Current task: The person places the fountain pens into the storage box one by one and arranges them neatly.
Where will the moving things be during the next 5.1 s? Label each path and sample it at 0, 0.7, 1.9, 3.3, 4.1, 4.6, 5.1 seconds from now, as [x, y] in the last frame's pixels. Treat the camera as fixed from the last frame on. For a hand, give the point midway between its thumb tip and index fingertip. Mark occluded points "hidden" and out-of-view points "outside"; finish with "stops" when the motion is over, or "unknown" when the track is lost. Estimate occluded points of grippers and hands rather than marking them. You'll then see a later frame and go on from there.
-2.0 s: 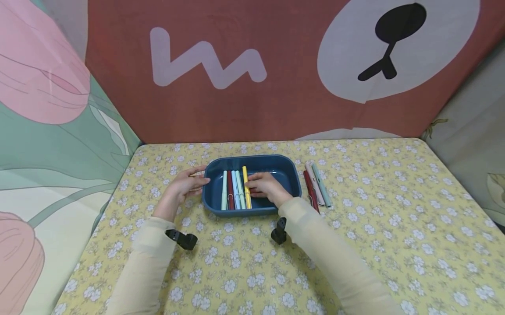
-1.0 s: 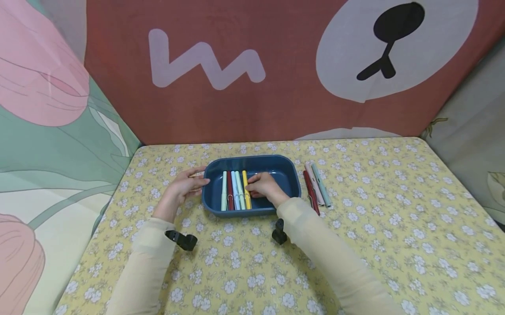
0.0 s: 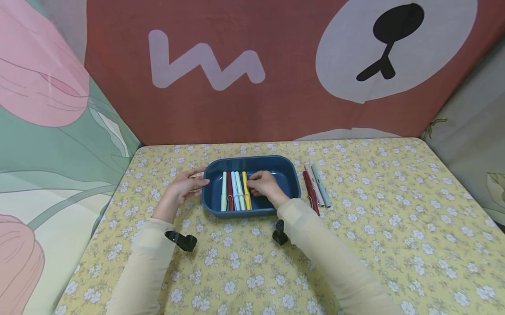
right hand: [249, 181] [251, 167] [309, 150] [322, 173] [318, 176] [319, 176] [321, 172]

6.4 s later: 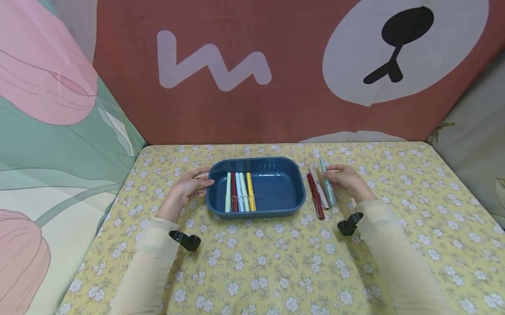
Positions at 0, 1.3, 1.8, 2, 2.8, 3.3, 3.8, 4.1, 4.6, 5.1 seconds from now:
gray-green fountain pen: [327, 180] [308, 163] [289, 167] [282, 170] [264, 183] [259, 186] [257, 188] stops
right hand: [325, 171] [308, 152] [290, 156] [283, 159] [265, 172] [259, 181] [258, 184] [258, 186] stops

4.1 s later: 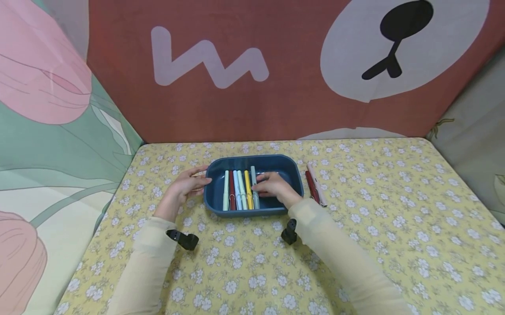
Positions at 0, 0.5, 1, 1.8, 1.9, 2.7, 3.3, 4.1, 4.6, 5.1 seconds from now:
right hand: [256, 184] [256, 185] [256, 188] [255, 184] [256, 183] [255, 172] [260, 163] [294, 145] [314, 154] [317, 162]

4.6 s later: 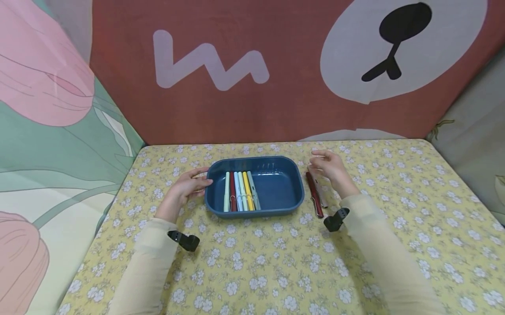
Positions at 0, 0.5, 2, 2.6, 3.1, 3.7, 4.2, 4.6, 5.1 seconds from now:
pink fountain pen: [320, 188] [320, 188] [318, 185] [318, 186] [318, 186] [320, 183] [320, 174] [321, 167] [316, 161]
right hand: [314, 155] [317, 163] [316, 174] [314, 178] [315, 177] [320, 173] [322, 164] [325, 157] [319, 151]

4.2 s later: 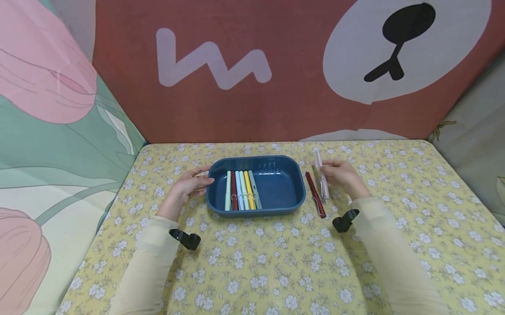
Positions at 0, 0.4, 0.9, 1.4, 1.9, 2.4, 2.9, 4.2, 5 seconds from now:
pink fountain pen: [322, 174] [322, 167] [318, 161] [312, 159] [299, 160] [281, 167] [272, 174] [263, 186] [262, 187]
right hand: [323, 164] [326, 156] [320, 151] [316, 150] [301, 151] [283, 156] [272, 165] [264, 178] [263, 182]

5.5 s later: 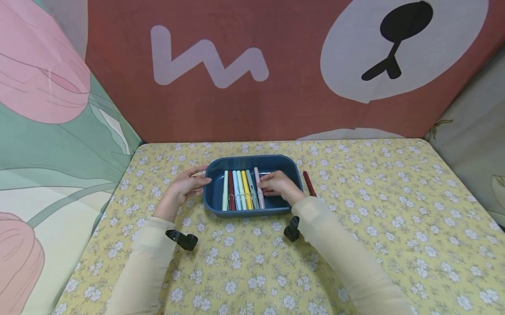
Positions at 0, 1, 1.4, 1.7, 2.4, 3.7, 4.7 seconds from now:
right hand: [260, 183] [260, 183] [260, 176] [260, 168] [280, 153] [311, 169] [308, 179]

